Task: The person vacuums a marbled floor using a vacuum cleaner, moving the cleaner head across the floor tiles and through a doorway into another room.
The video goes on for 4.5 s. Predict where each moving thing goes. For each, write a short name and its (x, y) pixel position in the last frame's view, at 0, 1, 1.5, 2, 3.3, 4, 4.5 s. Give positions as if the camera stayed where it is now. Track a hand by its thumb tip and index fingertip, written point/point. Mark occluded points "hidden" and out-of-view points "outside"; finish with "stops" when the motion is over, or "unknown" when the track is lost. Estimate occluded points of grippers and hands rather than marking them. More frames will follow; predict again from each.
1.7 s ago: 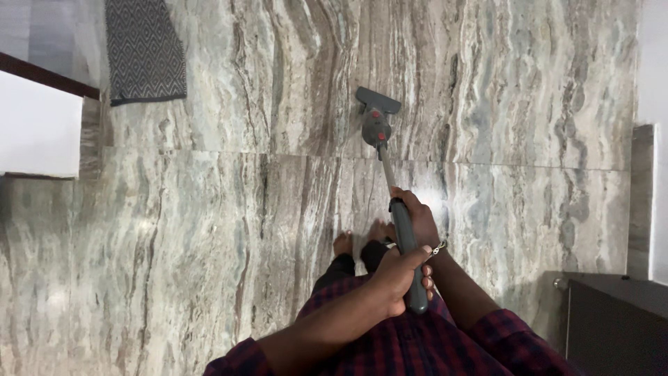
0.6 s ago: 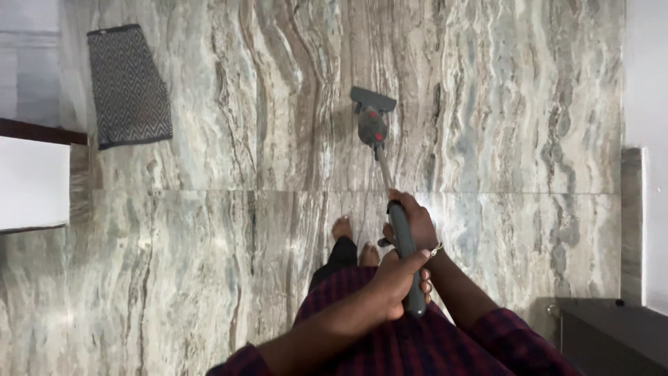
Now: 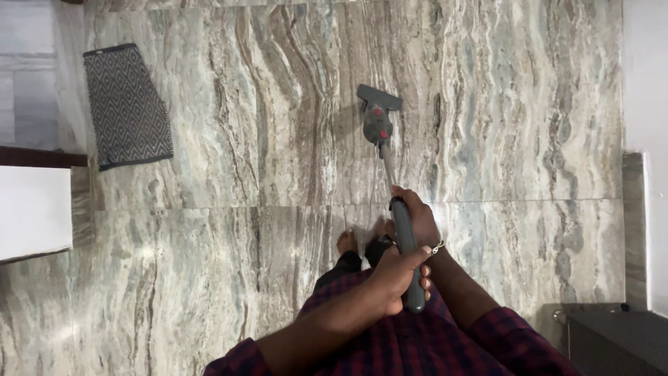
grey stick vacuum cleaner: (379, 128) (415, 67) (423, 36) (460, 15) outside outside outside
left hand: (428, 249)/(423, 256) (501, 187)/(495, 190) (540, 147)/(530, 151) (611, 92)/(599, 100) outside outside outside
right hand: (389, 222)/(395, 189) (444, 164)/(440, 130) (469, 134)/(461, 99) (522, 101)/(503, 70) outside outside outside

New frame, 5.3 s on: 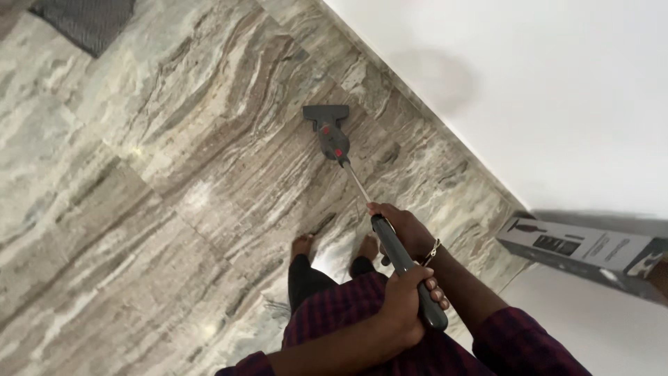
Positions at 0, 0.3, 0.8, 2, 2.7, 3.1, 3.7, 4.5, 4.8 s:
grey stick vacuum cleaner: (335, 145) (348, 144) (342, 130) (368, 92) (360, 79) (348, 66) (353, 52) (335, 70) (325, 68)
left hand: (431, 271)/(422, 274) (456, 255)/(448, 257) (456, 230)/(450, 235) (507, 154)/(498, 162) (497, 125)/(490, 135) (478, 112)/(474, 123) (486, 78)/(485, 81) (472, 72)/(472, 78) (469, 65)/(469, 76)
right hand: (377, 249)/(369, 204) (399, 240)/(385, 196) (395, 217)/(382, 179) (452, 178)/(422, 140) (440, 150)/(412, 119) (421, 134)/(392, 103) (424, 108)/(404, 96) (415, 113)/(391, 102) (417, 111)/(383, 93)

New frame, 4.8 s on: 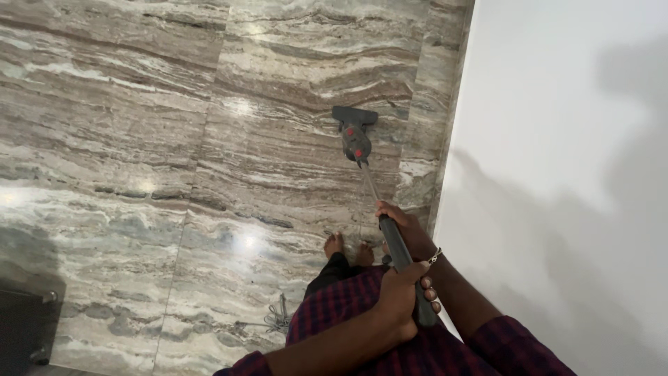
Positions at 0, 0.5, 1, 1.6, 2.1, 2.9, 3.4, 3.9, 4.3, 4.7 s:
grey stick vacuum cleaner: (357, 146) (372, 131) (382, 114) (372, 87) (381, 62) (381, 24) outside outside outside outside
left hand: (427, 264)/(420, 269) (452, 245)/(444, 250) (470, 216)/(466, 221) (460, 184)/(458, 194) (472, 144)/(472, 152) (486, 88)/(483, 98) (483, 62)/(481, 71) (504, 7)/(498, 20) outside outside
right hand: (381, 242)/(379, 204) (398, 225)/(396, 200) (415, 210)/(407, 176) (407, 184)/(403, 155) (425, 155)/(415, 127) (432, 104)/(420, 87) (430, 74)/(414, 55) (446, 33)/(432, 18) (460, 20)/(443, 1) (461, 2)/outside

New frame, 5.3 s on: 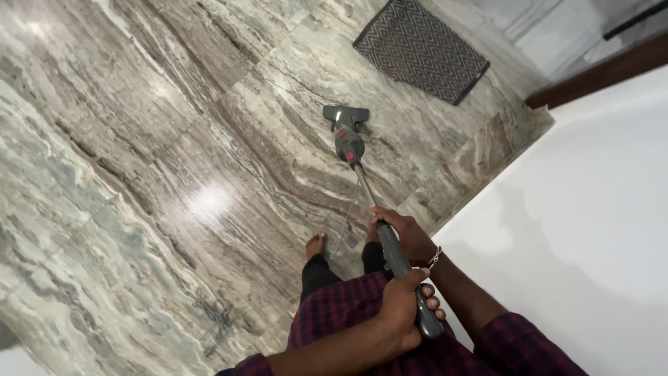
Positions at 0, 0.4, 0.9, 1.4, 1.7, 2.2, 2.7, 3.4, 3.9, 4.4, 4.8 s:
grey stick vacuum cleaner: (350, 147) (375, 130) (385, 114) (374, 94) (382, 77) (390, 64) (375, 45) (369, 7) outside outside outside
left hand: (427, 272)/(421, 275) (476, 239)/(472, 243) (484, 224)/(477, 230) (473, 196)/(468, 204) (497, 169)/(491, 177) (521, 126)/(520, 136) (505, 103)/(503, 116) (502, 53)/(498, 65) outside outside outside
right hand: (378, 248)/(373, 214) (415, 220)/(402, 185) (425, 219)/(415, 178) (418, 199)/(404, 150) (435, 174)/(418, 131) (460, 147)/(434, 107) (448, 123)/(421, 90) (443, 86)/(415, 54) (458, 26)/(425, 0) (461, 9)/outside (458, 11)/outside

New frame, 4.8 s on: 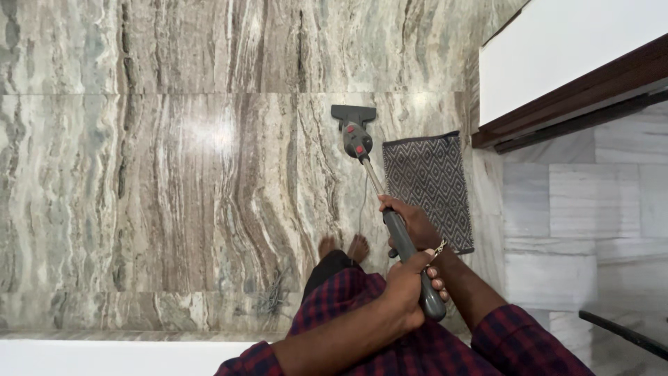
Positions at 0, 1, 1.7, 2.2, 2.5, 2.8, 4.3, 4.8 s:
grey stick vacuum cleaner: (358, 143) (361, 85) (380, 46) (371, 10) outside outside outside outside
left hand: (432, 252)/(427, 261) (432, 190)/(425, 200) (460, 142)/(453, 155) (452, 98)/(443, 112) (448, 80)/(441, 94) (458, 59)/(451, 71) outside outside
right hand: (387, 238)/(381, 199) (385, 184)/(382, 143) (408, 145)/(402, 107) (401, 110)/(395, 69) (398, 85)/(392, 62) (404, 75)/(400, 32) outside outside

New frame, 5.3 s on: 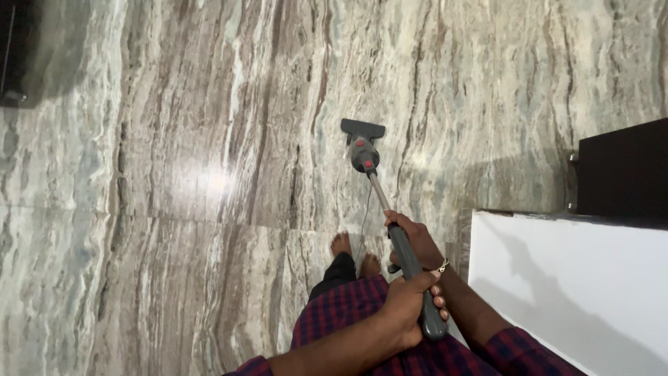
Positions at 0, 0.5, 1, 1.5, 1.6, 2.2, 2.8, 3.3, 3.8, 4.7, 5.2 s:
grey stick vacuum cleaner: (365, 158) (365, 127) (380, 100) (385, 70) (383, 58) (381, 21) outside outside outside outside outside
left hand: (436, 274)/(430, 280) (435, 244)/(429, 250) (458, 204)/(453, 212) (463, 169)/(458, 178) (461, 153)/(455, 162) (450, 118)/(445, 128) (481, 68)/(476, 79) (488, 16)/(484, 29) outside outside outside
right hand: (390, 249)/(385, 210) (389, 224)/(384, 183) (413, 192)/(403, 156) (416, 165)/(409, 136) (414, 152)/(406, 123) (409, 119)/(400, 83) (434, 83)/(422, 50) (440, 43)/(431, 14) (428, 11)/outside outside outside

